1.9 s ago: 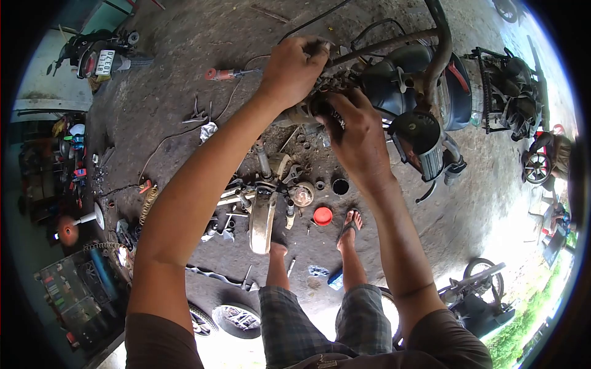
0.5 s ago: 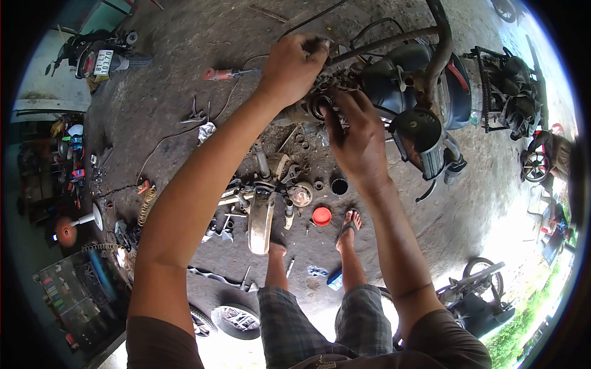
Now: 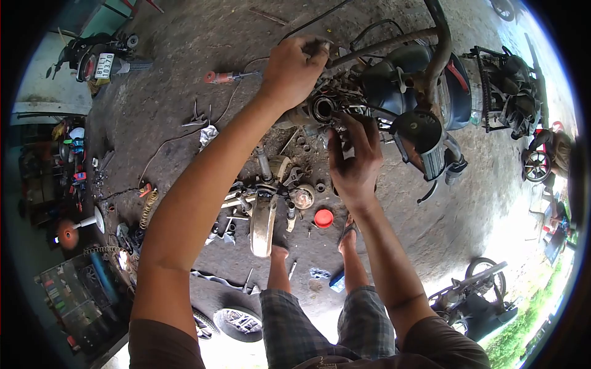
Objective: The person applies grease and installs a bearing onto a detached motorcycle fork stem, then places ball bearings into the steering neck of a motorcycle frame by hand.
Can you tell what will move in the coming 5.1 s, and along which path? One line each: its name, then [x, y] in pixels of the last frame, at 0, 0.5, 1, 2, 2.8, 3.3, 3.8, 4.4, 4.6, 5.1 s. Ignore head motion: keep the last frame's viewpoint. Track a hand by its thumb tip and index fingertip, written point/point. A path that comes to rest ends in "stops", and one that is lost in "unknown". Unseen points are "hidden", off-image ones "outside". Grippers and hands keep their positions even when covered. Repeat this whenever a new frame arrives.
steel bearing race ring: [323, 108] [325, 109] [336, 139] hidden hidden [327, 198] [313, 173] [327, 166] [308, 173] [315, 169]
right hand: [334, 132]/[341, 113] [323, 123]/[332, 112] [329, 137]/[349, 104] [338, 199]/[343, 183] unknown

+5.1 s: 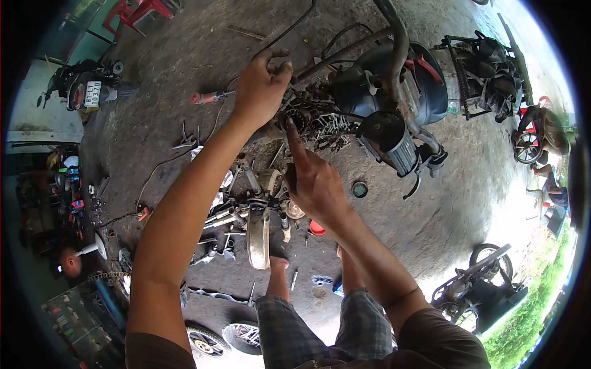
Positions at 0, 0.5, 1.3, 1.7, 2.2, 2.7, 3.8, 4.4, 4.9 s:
steel bearing race ring: [292, 179] [297, 172] [304, 162] [302, 155] [291, 172] [298, 169] hidden hidden hidden
right hand: [295, 171]/[298, 120] [322, 170]/[309, 125] [302, 161]/[306, 119] [294, 160]/[302, 124] [294, 168]/[300, 117] [299, 166]/[299, 115] [316, 174]/[305, 128] [322, 170]/[308, 128] [320, 161]/[310, 131]

